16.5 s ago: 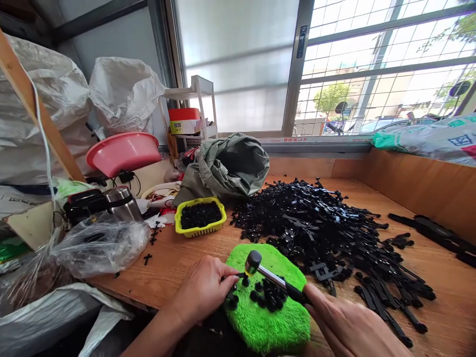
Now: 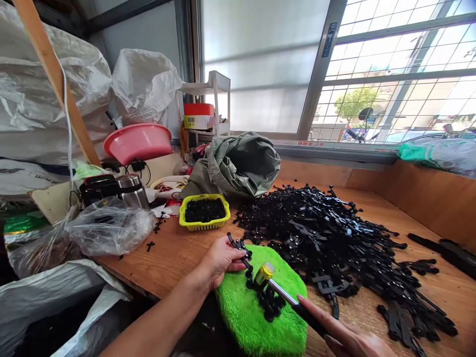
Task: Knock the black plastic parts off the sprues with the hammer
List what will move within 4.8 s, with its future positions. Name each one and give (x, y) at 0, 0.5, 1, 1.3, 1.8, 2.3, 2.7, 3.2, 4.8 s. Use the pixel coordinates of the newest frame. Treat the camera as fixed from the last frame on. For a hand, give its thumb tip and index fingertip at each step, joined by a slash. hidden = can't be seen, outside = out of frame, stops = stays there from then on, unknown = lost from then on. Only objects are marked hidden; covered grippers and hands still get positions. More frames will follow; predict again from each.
small hammer with yellow tip: hidden hidden hidden (289, 266) (290, 268) (284, 273) (286, 269) (272, 283) hidden
black plastic sprue strip: (239, 250) (238, 250) (238, 249) (239, 249) (238, 249) (239, 249) (240, 249) (237, 246) (240, 280)
left hand: (246, 253)/(242, 246) (245, 251)/(242, 245) (246, 253)/(242, 245) (249, 252)/(241, 244) (245, 250)/(242, 244) (249, 251)/(242, 244) (251, 252)/(242, 244) (251, 253)/(242, 244) (241, 279)/(244, 279)

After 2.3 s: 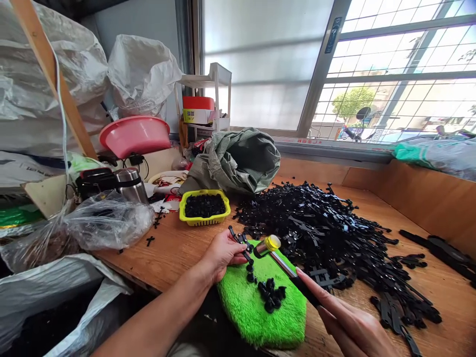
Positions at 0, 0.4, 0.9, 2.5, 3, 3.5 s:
small hammer with yellow tip: (286, 267) (288, 263) (274, 276) hidden hidden (292, 270)
black plastic sprue strip: (240, 244) (241, 244) (238, 240) (242, 273) (243, 272) hidden
left hand: (251, 246)/(243, 239) (252, 246)/(244, 239) (252, 247)/(244, 239) (244, 272)/(245, 273) (243, 272)/(247, 273) (241, 270)/(238, 285)
right hand: (326, 307)/(302, 272) (328, 304)/(302, 268) (321, 305)/(292, 271) unknown

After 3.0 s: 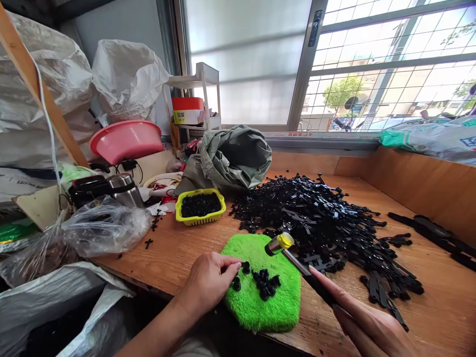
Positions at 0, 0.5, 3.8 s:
small hammer with yellow tip: hidden (284, 258) (360, 266)
black plastic sprue strip: (239, 266) hidden (232, 249)
left hand: (240, 265)/(244, 266) (238, 263)/(235, 278) (226, 250)/(229, 253)

